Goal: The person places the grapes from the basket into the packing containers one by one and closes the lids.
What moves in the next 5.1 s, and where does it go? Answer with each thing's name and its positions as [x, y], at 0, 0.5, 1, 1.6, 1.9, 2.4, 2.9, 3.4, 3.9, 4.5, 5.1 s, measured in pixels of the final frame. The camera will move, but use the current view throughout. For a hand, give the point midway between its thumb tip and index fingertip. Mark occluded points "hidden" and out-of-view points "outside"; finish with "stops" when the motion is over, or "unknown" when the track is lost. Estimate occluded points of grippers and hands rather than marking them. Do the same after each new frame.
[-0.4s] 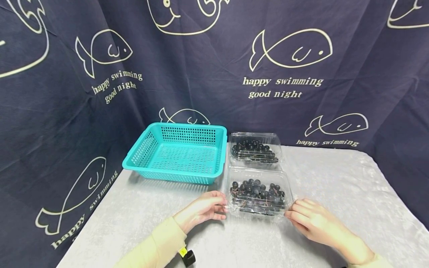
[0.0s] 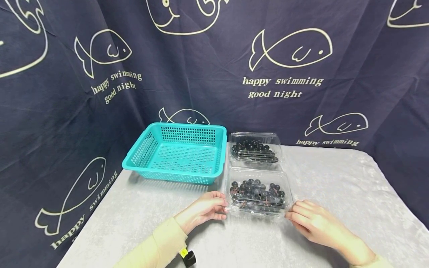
right hand: [293, 220] [295, 219] [298, 203] [303, 195] [301, 195] [300, 200] [300, 206] [297, 210] stops

